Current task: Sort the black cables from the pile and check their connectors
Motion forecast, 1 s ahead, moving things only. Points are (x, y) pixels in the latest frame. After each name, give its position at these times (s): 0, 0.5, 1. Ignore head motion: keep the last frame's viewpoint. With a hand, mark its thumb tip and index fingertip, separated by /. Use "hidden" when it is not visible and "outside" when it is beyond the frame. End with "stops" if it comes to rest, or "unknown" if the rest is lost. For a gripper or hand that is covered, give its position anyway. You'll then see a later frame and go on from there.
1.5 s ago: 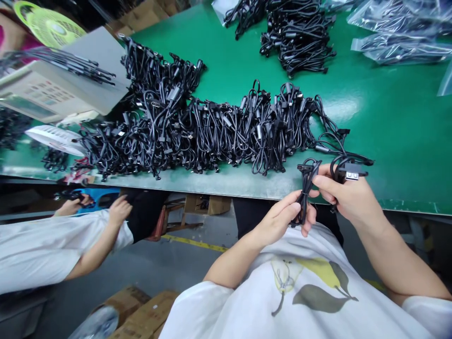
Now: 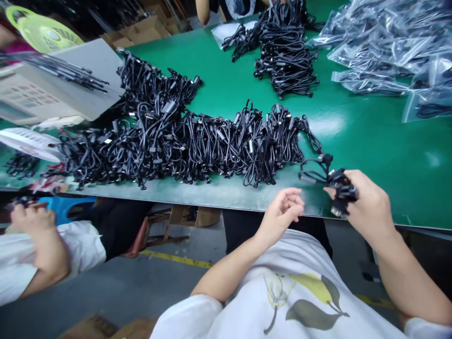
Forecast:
bunch of black cables: (342, 190) (311, 210) (328, 195)
coiled black cable: (316, 174) (286, 192) (282, 195)
left hand: (305, 205)/(300, 196) (285, 196)/(276, 192) (270, 188)/(271, 187)
right hand: (331, 190)/(331, 185) (296, 209)/(300, 207) (304, 196)/(300, 196)

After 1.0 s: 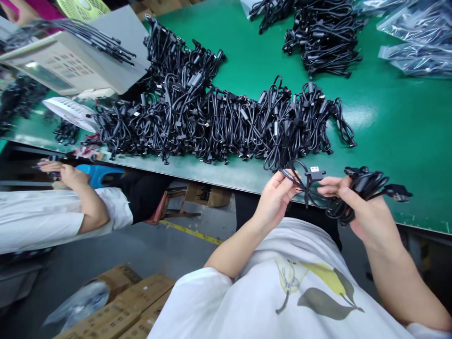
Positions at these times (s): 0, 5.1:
left hand: (295, 175)/(295, 174) (178, 79)/(222, 80)

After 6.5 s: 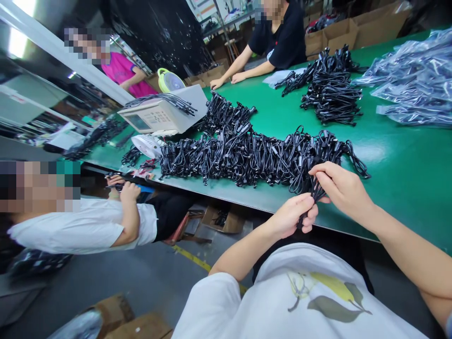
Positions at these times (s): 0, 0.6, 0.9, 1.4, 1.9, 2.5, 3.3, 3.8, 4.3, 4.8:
coiled black cable: (313, 193) (315, 185) (304, 182) (304, 185) (309, 177) (308, 209) (306, 227) (306, 204) (312, 200) (309, 205)
left hand: (317, 198)/(326, 204) (308, 187)/(318, 206) (297, 186)/(311, 195) (295, 184)/(291, 214) (303, 193)/(314, 186) (300, 233)/(313, 231) (305, 243)/(321, 243) (304, 223)/(310, 203) (304, 210)/(304, 190) (296, 205)/(296, 187)
right hand: (318, 174)/(310, 174) (317, 173)/(305, 168) (312, 190)/(309, 176) (309, 197)/(304, 196) (308, 196)/(308, 207) (312, 215)/(321, 229) (309, 224)/(320, 234) (304, 213)/(312, 227) (323, 211)/(321, 196) (324, 219)/(324, 208)

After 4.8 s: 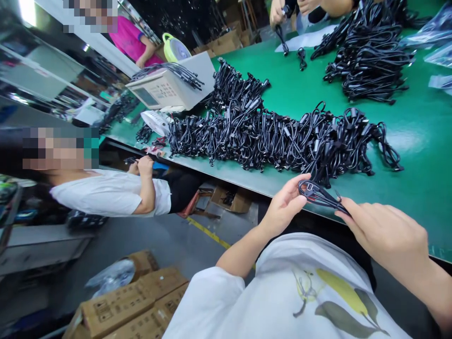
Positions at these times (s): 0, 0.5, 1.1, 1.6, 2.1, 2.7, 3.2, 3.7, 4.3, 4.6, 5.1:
coiled black cable: (323, 198) (321, 204) (321, 204) (347, 188) (370, 181) (372, 186) (381, 188) (411, 206) (422, 211) (438, 191) outside
coiled black cable: (388, 149) (388, 149) (388, 149) (388, 149) (388, 149) (388, 149) (388, 149) (388, 149) (388, 149) (388, 149) (432, 141)
left hand: (308, 196)/(309, 176) (300, 187)/(310, 183) (301, 184)/(308, 182) (317, 194)/(316, 186) (345, 222)/(335, 221) (334, 218)/(328, 212) (336, 219)/(331, 211) (344, 218)/(336, 213) (353, 233)/(346, 223) (317, 190)/(316, 174) (323, 198)/(331, 186)
right hand: (338, 214)/(341, 202) (323, 217)/(328, 190) (328, 218)/(326, 200) (340, 188)/(333, 188) (354, 185)/(355, 179) (359, 184)/(357, 184) (371, 188)/(367, 188) (396, 216)/(385, 215) (375, 210)/(381, 215) unknown

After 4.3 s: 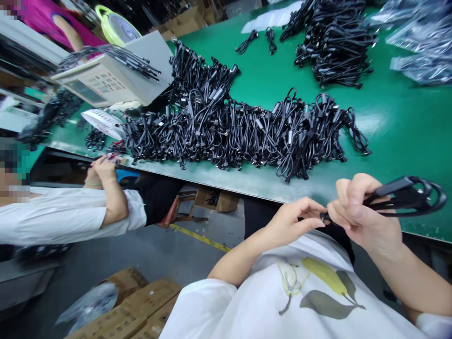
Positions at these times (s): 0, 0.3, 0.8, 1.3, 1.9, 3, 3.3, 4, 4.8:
coiled black cable: (388, 198) (401, 173) (415, 146) (339, 217) (344, 211) (335, 209) (332, 202) (330, 207) (345, 182)
coiled black cable: (357, 133) (357, 133) (406, 119) (305, 198) (303, 202) (300, 214) (303, 214) (303, 215) (319, 191)
left hand: (329, 225)/(323, 214) (293, 184)/(290, 167) (299, 192)/(305, 180) (301, 199)/(287, 181) (289, 189)/(284, 182) (294, 196)/(289, 190) (292, 192)/(292, 188) (296, 194)/(283, 185) (321, 229)/(313, 219)

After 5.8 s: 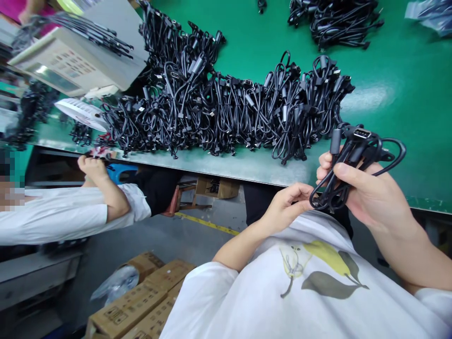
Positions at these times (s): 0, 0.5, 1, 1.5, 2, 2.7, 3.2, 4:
coiled black cable: (374, 158) (356, 155) (361, 150) (391, 168) (379, 158) (350, 176) (352, 192) (334, 199)
coiled black cable: (341, 169) (333, 171) (341, 176) (371, 183) (363, 175) hidden hidden hidden
coiled black cable: hidden hidden hidden (297, 142) (298, 150) (318, 170) (310, 177) (297, 182)
left hand: (319, 205)/(313, 201) (323, 209)/(311, 200) (321, 204)/(314, 201) (292, 138)/(284, 127) (303, 143)/(293, 134) (319, 180)/(317, 183) (315, 185)/(308, 178) (297, 173)/(283, 164)
right hand: (331, 164)/(326, 158) (329, 154)/(323, 155) (345, 147)/(333, 151) (355, 171)/(355, 168) (342, 163)/(346, 163) (315, 184)/(314, 171) (314, 194)/(317, 190) (306, 202)/(311, 202)

